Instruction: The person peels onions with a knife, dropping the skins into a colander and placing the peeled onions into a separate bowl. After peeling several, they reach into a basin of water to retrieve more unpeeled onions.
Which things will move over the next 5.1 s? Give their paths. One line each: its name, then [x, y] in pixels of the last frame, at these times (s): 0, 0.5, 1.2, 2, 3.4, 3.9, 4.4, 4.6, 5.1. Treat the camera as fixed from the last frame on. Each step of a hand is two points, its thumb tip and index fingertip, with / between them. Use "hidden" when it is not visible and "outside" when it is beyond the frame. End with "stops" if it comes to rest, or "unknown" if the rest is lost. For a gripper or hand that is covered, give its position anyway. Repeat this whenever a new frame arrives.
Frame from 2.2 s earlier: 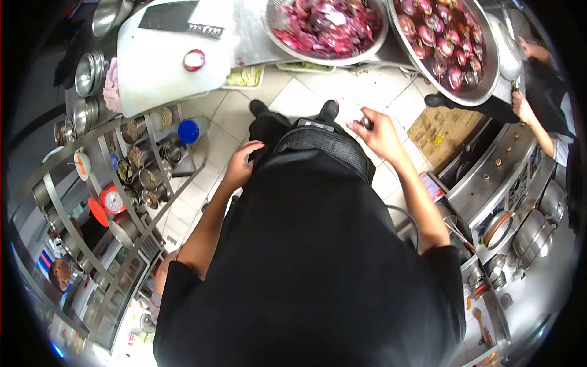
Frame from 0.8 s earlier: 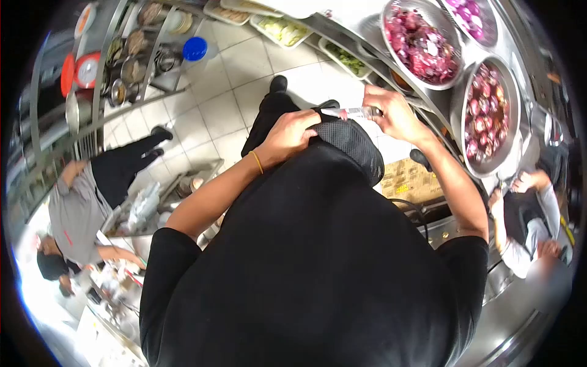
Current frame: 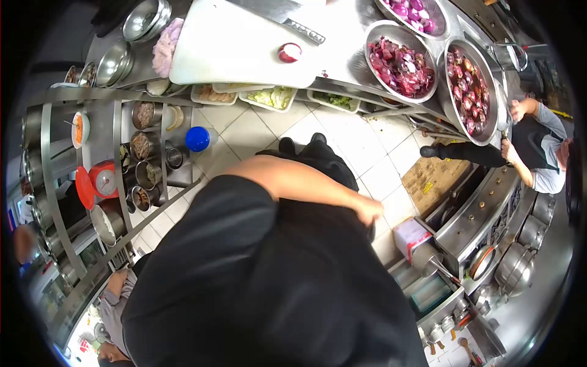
paring knife with wooden handle: hidden hidden [383, 206] [321, 166] [490, 68] [470, 48] [430, 86] [421, 93] [445, 120]
partly peeled red onion: [290, 52] [290, 52] [301, 49] [260, 169] [480, 50] [449, 31] [397, 50] [392, 55] [403, 52]
left hand: [363, 223]/[366, 219] [301, 119]/[308, 107] [310, 54]/[309, 39] [251, 157]/[266, 155] [484, 51]/[478, 36] [452, 27]/[446, 18] [399, 45]/[396, 38] [395, 51]/[389, 43] [407, 49]/[404, 42]
right hand: [371, 270]/[371, 269] [347, 222]/[343, 220] [374, 204]/[375, 199] [341, 164]/[340, 161] [487, 79]/[496, 56] [473, 65]/[474, 42] [432, 96]/[435, 87] [425, 106]/[427, 100] [446, 125]/[447, 122]

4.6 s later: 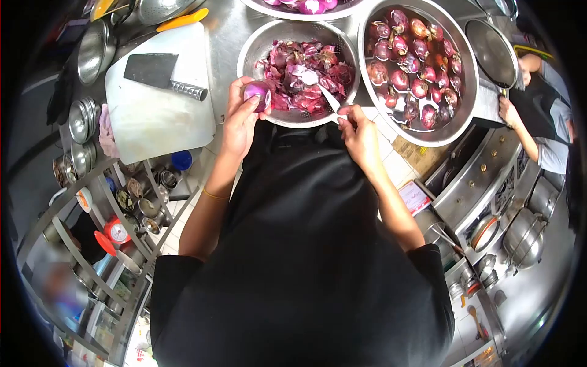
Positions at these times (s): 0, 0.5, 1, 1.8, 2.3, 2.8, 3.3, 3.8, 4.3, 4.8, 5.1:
paring knife with wooden handle: [334, 104] [367, 138] [335, 106] [369, 92] [294, 90] [285, 80] [295, 64] [352, 87] [295, 74] [318, 51] [286, 70]
partly peeled red onion: [257, 95] [265, 87] [304, 104] [286, 81] [270, 62] [263, 68] [270, 62] [258, 58] [266, 61] [265, 62] [266, 67]
left hand: [253, 95]/[252, 77] [262, 87]/[267, 68] [322, 95]/[325, 91] [276, 69]/[278, 58] [250, 70]/[274, 41] [237, 68]/[269, 43] [249, 64]/[270, 28] [252, 67]/[254, 40] [273, 69]/[256, 40] stops
right hand: [342, 120]/[344, 112] [366, 146]/[370, 140] [341, 109]/[337, 104] [368, 101]/[369, 90] [305, 102]/[304, 72] [302, 95]/[286, 61] [313, 78]/[296, 53] [342, 58]/[340, 29] [303, 86]/[295, 58] [318, 69]/[312, 41] [301, 86]/[285, 54]

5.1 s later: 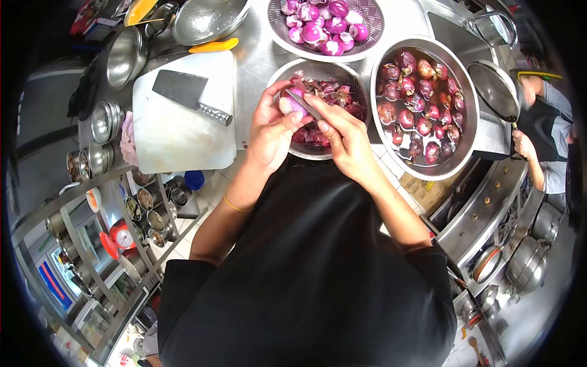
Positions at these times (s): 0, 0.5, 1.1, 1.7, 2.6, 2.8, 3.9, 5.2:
paring knife with wooden handle: [310, 108] [316, 106] [308, 105] [325, 104] [315, 112] [311, 117] [338, 109] [343, 100]
partly peeled red onion: [293, 104] [293, 104] [293, 102] [306, 109] [287, 108] [288, 108] [297, 103] [290, 102]
left hand: [299, 109]/[288, 79] [296, 112]/[288, 80] [296, 108]/[289, 77] [300, 110]/[311, 83] [308, 120]/[288, 83] [310, 122]/[290, 85] [300, 114]/[296, 81] [307, 117]/[288, 80]
right hand: [321, 123]/[310, 94] [324, 119]/[316, 93] [324, 120]/[312, 93] [336, 117]/[324, 91] [324, 126]/[321, 103] [323, 126]/[316, 103] [347, 119]/[347, 87] [346, 112]/[344, 88]

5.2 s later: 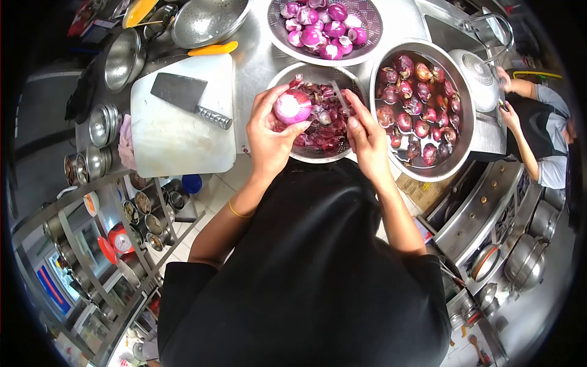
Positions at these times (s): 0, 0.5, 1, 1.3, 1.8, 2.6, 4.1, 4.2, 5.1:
paring knife with wooden handle: [344, 105] [313, 117] [330, 112] [340, 121] [353, 162] [317, 116] [327, 123] [327, 121] [335, 106]
partly peeled red onion: [293, 106] [296, 106] [300, 99] [278, 97] [279, 105] [298, 110] [304, 105] [304, 105] [309, 107]
left hand: [309, 121]/[290, 85] [312, 120]/[295, 82] [317, 112]/[297, 77] [293, 107]/[273, 75] [292, 115]/[274, 84] [313, 128]/[301, 84] [316, 125]/[303, 80] stops
right hand: [347, 116]/[344, 93] [327, 132]/[313, 100] [340, 119]/[338, 92] [351, 129]/[354, 96] [362, 164]/[363, 140] [325, 131]/[318, 96] [331, 135]/[330, 93] [329, 135]/[326, 94] [339, 121]/[335, 92]

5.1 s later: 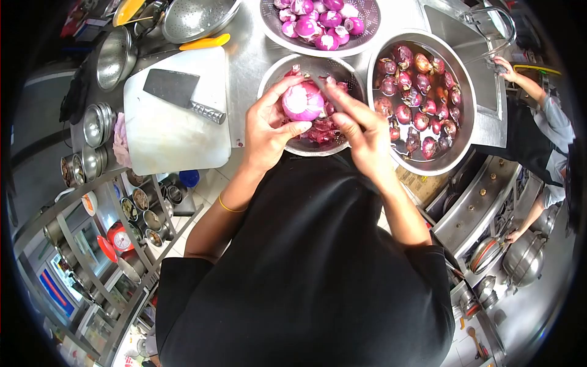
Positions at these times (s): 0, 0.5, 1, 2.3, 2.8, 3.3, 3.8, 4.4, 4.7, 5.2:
paring knife with wooden handle: [330, 100] [326, 103] [334, 121] [340, 127] [431, 178] [478, 174] [458, 137] [344, 139] [362, 184] [321, 124]
partly peeled red onion: [303, 101] [300, 101] [299, 103] [326, 12] hidden hidden hidden hidden hidden hidden
unpeeled red onion: hidden hidden hidden hidden [452, 81] [468, 72] [392, 62] [294, 124] [314, 141] [291, 113]
left hand: [314, 123]/[300, 75] [315, 119]/[307, 75] [310, 122]/[301, 75] [344, 26]/[346, 8] [448, 85]/[457, 76] [470, 72]/[467, 66] [414, 71]/[393, 54] [299, 115]/[307, 112] [323, 141]/[328, 136] [285, 104]/[296, 89]
right hand: [335, 115]/[331, 85] [337, 119]/[326, 90] [340, 131]/[338, 87] [348, 142]/[358, 129] [434, 193]/[436, 178] [472, 181]/[478, 167] [459, 152]/[461, 136] [346, 146]/[349, 140] [360, 168]/[360, 168] [326, 143]/[329, 123]

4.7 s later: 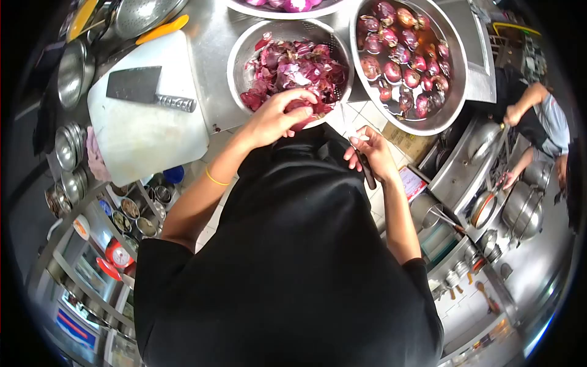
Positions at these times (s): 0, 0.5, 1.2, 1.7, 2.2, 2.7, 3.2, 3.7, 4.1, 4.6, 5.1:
paring knife with wooden handle: [358, 151] [307, 91] [313, 86] [318, 74] [338, 74] [368, 39] [312, 63] [312, 57] [303, 82] [296, 77] [295, 66]
unpeeled red onion: [299, 112] [268, 82] [290, 83] [301, 78] [295, 62] [250, 71] [250, 75] [272, 69] [270, 71] [275, 74] [276, 66]
left hand: [309, 110]/[314, 105] [260, 73]/[271, 54] [310, 88]/[270, 64] [320, 85]/[285, 55] [299, 70]/[275, 34] [254, 78]/[248, 41] [235, 74]/[240, 51] [260, 71]/[260, 43] [272, 72]/[257, 46] [286, 72]/[258, 51] [293, 64]/[261, 42]
right hand: [353, 134]/[353, 134] [316, 112]/[315, 88] [326, 100]/[314, 74] [336, 90]/[313, 63] [345, 63]/[316, 52] [369, 37]/[352, 25] [325, 79]/[315, 36] [324, 75]/[308, 47] [323, 97]/[302, 60] [309, 94]/[294, 58] [308, 77]/[288, 54]

